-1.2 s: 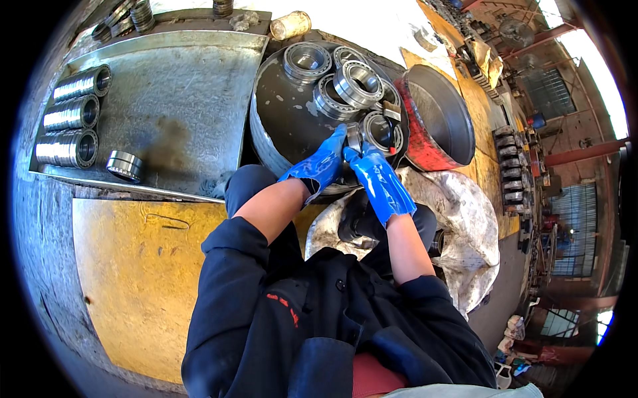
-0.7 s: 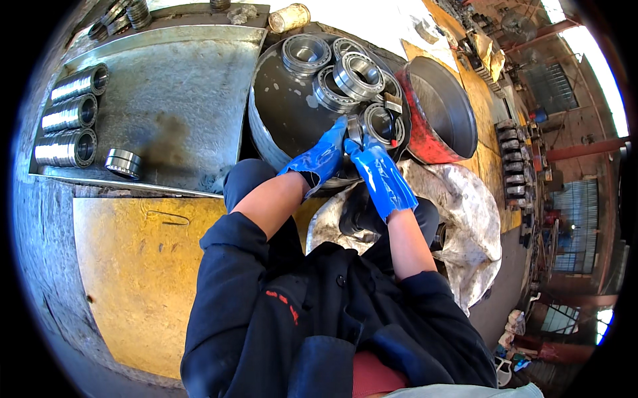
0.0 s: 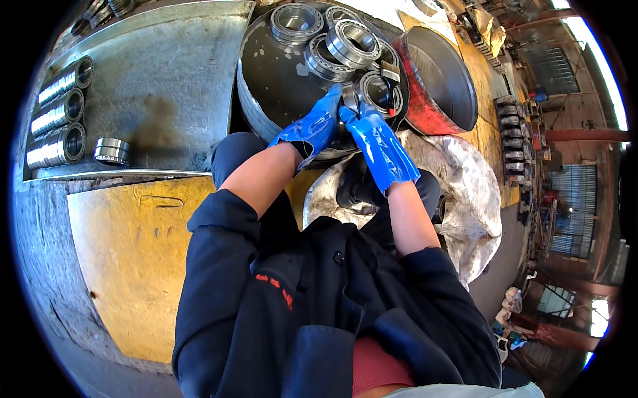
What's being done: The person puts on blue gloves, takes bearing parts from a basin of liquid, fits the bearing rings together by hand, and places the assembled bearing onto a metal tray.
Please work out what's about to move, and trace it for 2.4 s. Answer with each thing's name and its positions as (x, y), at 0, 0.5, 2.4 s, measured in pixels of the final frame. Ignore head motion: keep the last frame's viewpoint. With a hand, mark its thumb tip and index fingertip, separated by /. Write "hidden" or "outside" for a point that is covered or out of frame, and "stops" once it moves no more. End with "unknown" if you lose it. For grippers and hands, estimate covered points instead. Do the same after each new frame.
steel roller bearing: (350, 99) (361, 103) (162, 156)
left hand: (335, 82)/(353, 96) (362, 92)/(371, 99) (140, 165)/(147, 157)
right hand: (339, 113)/(349, 104) (364, 105)/(367, 108) (330, 138)/(336, 132)

